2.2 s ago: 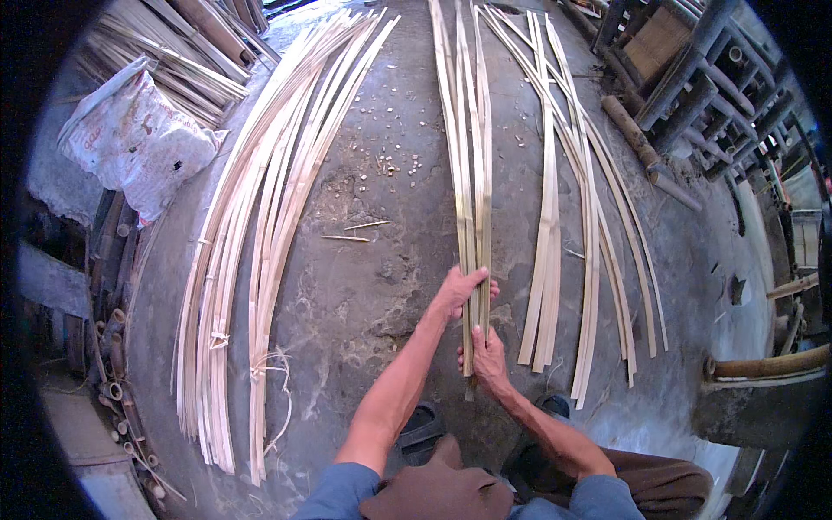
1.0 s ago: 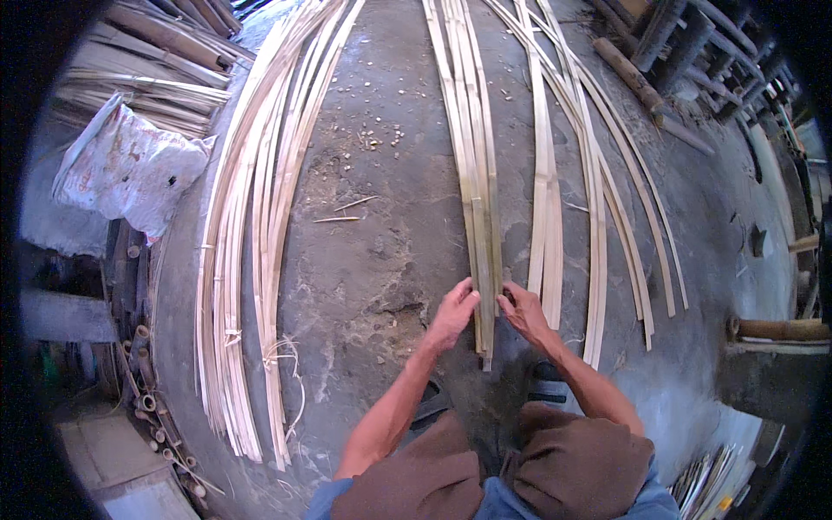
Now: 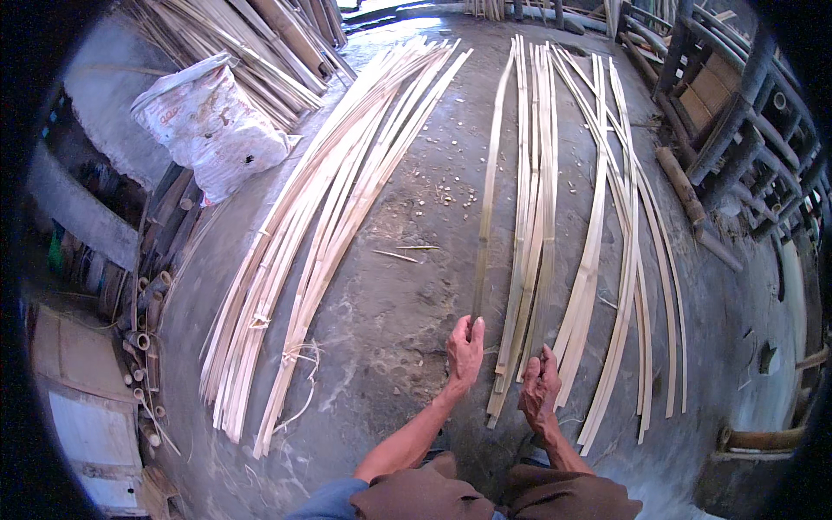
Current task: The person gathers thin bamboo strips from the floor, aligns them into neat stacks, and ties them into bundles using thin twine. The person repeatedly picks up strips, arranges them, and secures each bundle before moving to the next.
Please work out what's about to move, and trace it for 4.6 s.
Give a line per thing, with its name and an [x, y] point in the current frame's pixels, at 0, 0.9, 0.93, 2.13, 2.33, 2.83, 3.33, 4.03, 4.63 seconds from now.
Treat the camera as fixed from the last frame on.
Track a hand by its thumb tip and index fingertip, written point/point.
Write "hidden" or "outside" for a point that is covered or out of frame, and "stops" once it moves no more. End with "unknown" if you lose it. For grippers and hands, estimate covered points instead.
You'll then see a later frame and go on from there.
thin bamboo strip: [486, 221] [459, 235] [461, 236] [472, 253] [475, 252] [477, 248] [479, 245] [469, 254] [478, 265]
thin bamboo strip: [547, 227] [492, 238] [492, 239] [486, 255] [490, 254] [489, 250] [488, 246] [479, 256] [488, 267]
left hand: [478, 320]/[477, 327] [448, 347]/[459, 353] [449, 349]/[459, 355] [461, 357]/[457, 356] [459, 352]/[465, 351] [462, 350]/[466, 351] [466, 355]/[464, 347] [461, 355]/[460, 360] [467, 369]/[465, 374]
right hand: [532, 360]/[540, 347] [485, 376]/[499, 355] [483, 376]/[496, 355] [469, 390]/[483, 361] [476, 386]/[489, 360] [464, 387]/[479, 360] [462, 383]/[475, 358] [498, 348]/[498, 343] [479, 297]/[485, 303]

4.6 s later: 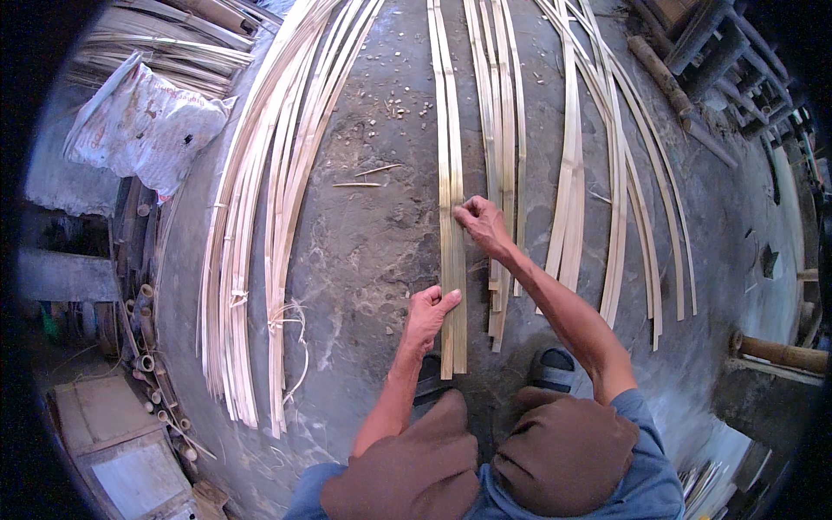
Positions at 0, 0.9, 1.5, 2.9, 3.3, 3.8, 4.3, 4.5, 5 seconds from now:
thin bamboo strip: [445, 175] [430, 166] [435, 149] [419, 161] stops
thin bamboo strip: [456, 175] [444, 165] [450, 149] [435, 160] stops
thin bamboo strip: hidden hidden [480, 152] [455, 151] [454, 154] stops
left hand: [458, 293]/[457, 298] [440, 277]/[440, 283] [449, 259]/[449, 266] [462, 266]/[464, 265] [464, 268]/[467, 268] [460, 274]/[460, 269] [459, 277]/[452, 259] stops
right hand: [455, 210]/[463, 216] [491, 234]/[505, 215] [484, 258]/[497, 234] [506, 251]/[513, 224] [482, 278]/[491, 253] [469, 298]/[478, 271] stops

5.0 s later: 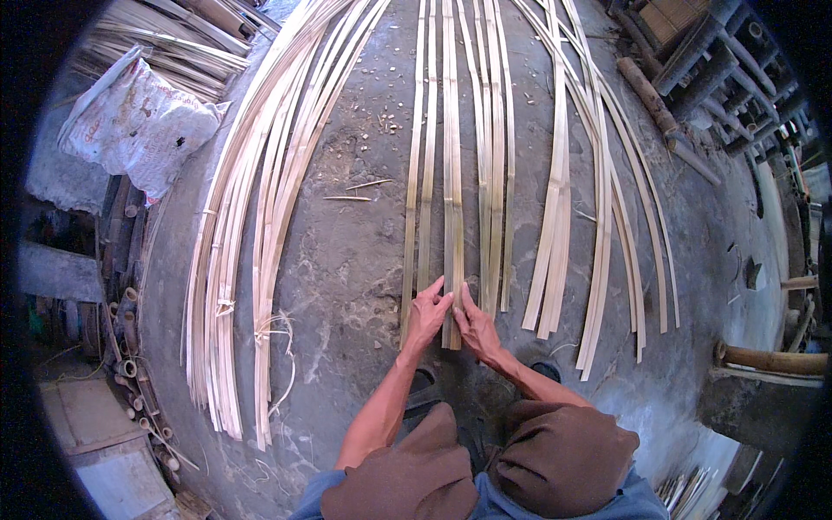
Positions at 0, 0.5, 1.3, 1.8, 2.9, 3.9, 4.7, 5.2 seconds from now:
thin bamboo strip: [456, 177] [456, 177] [454, 175] [454, 175] [449, 176] [438, 177] stops
thin bamboo strip: [482, 179] [482, 179] [471, 178] [469, 177] [468, 175] [451, 177] stops
right hand: [456, 311]/[466, 284] [458, 306]/[466, 281] [463, 306]/[474, 278] [464, 306]/[477, 279] [469, 308]/[480, 280] [433, 314]/[444, 282] [432, 315]/[445, 285] [445, 296]/[455, 274]

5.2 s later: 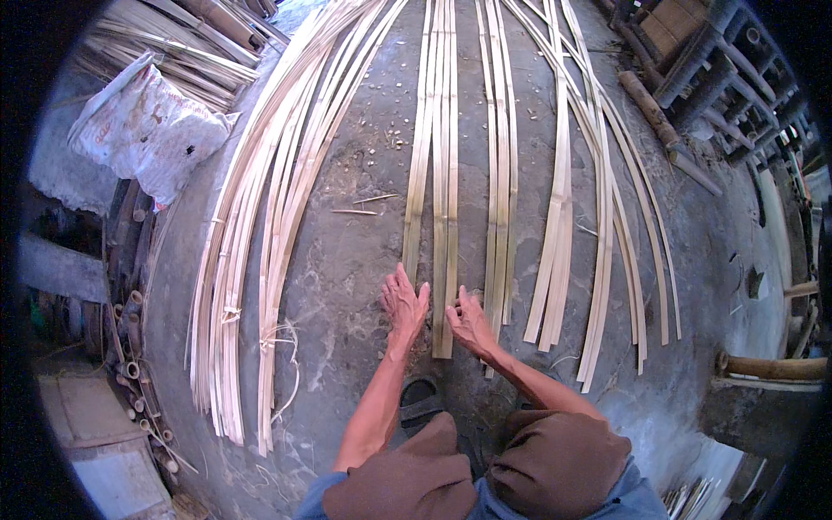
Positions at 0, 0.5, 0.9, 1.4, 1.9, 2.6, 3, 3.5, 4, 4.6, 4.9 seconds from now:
bundle of green-tinged bamboo strips: [501, 191] [501, 191] [506, 191] [478, 183] [464, 191] [384, 202] [387, 237] [383, 265] [384, 315] [394, 332] [362, 345]
thin bamboo strip: [411, 191] [429, 191] hidden hidden hidden hidden hidden hidden hidden hidden hidden
thin pale twine: [298, 380] [298, 380] [298, 380] [298, 380] [298, 380] [298, 380] [298, 380] [298, 380] [298, 380] [302, 386] [366, 230]
left hand: [427, 287]/[399, 265] [447, 296]/[420, 254] [445, 290]/[412, 248] [453, 287]/[432, 243] [462, 276]/[424, 247] [369, 327]/[359, 299] [369, 449]/[364, 424] [380, 441]/[354, 421] [391, 369]/[357, 345] [407, 376]/[389, 367] [374, 369]/[358, 357]
right hand: [449, 308]/[459, 287] [484, 290]/[513, 256] [493, 287]/[520, 247] [493, 284]/[519, 244] [455, 290]/[478, 258] [428, 261]/[424, 264] [377, 261]/[362, 277] [374, 263]/[375, 270] [386, 274]/[390, 275] [326, 360]/[318, 362] [412, 240]/[406, 242]

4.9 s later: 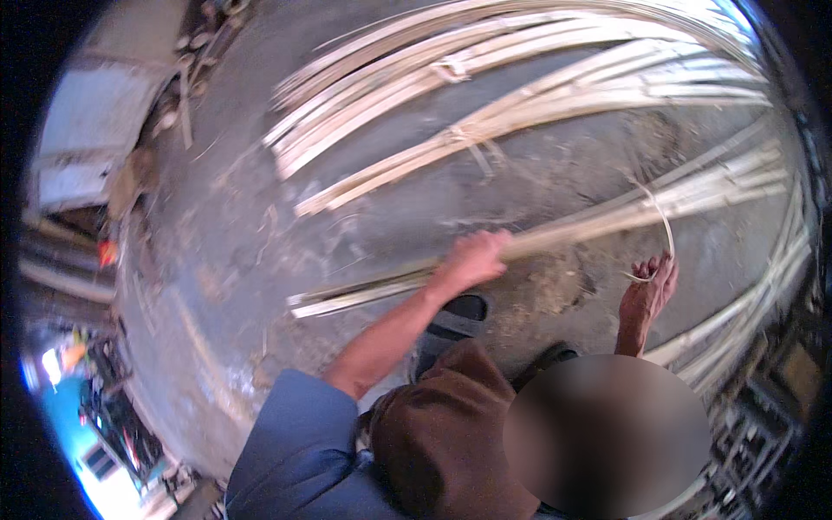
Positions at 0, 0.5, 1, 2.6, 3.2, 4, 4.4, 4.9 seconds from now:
bundle of green-tinged bamboo strips: [526, 244] [559, 234] [560, 247] [574, 261] [572, 254] [573, 253] [572, 256] [566, 256]
thin pale twine: [666, 225] [522, 228] [528, 270] [543, 259] [541, 268] [546, 260] [533, 269] [534, 273]
left hand: [503, 266]/[501, 240] [519, 271]/[503, 241] [522, 275]/[514, 235] [535, 277]/[534, 253] [542, 278]/[538, 240] [539, 276]/[532, 259] [537, 275]/[537, 256] [533, 276]/[534, 252]
right hand: [657, 260]/[653, 254] [528, 262]/[517, 259] [534, 298]/[524, 300] [547, 270]/[546, 244] [546, 274]/[547, 271] [551, 249]/[557, 256] [533, 281]/[530, 283] [534, 292]/[537, 295]

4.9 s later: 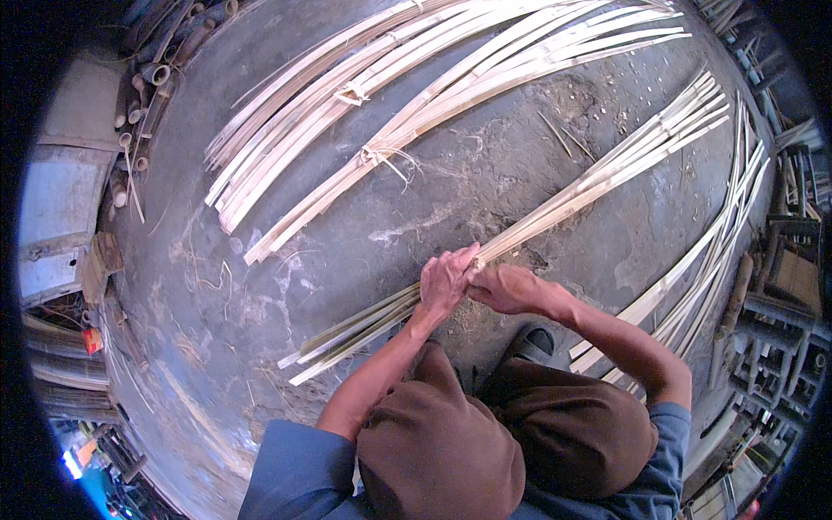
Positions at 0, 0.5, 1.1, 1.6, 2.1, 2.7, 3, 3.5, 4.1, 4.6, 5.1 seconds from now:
bundle of green-tinged bamboo strips: [507, 240] [507, 243] [511, 236] [520, 233] [548, 215] [556, 211] [555, 213] [554, 208] [554, 208] [564, 221] [568, 222]
thin pale twine: [476, 265] [480, 264] [472, 249] [491, 237] hidden hidden hidden hidden hidden [478, 307] [478, 307]
left hand: [478, 269]/[474, 246] [483, 268]/[472, 234] [477, 259]/[437, 218] [486, 245]/[486, 233] [486, 242]/[483, 238] [486, 241]/[480, 238] [495, 245]/[484, 245] [489, 244]/[482, 240] [497, 239]/[486, 237] [498, 290]/[486, 264] [434, 370]/[412, 329]
right hand: [483, 284]/[488, 286] [492, 274]/[498, 271] [470, 238]/[479, 230] [501, 229]/[503, 227] [544, 230]/[538, 221] [539, 215]/[553, 213] [537, 211]/[542, 209] [483, 266]/[490, 258] [489, 267]/[492, 256] [618, 205]/[583, 189] [613, 181]/[590, 182]

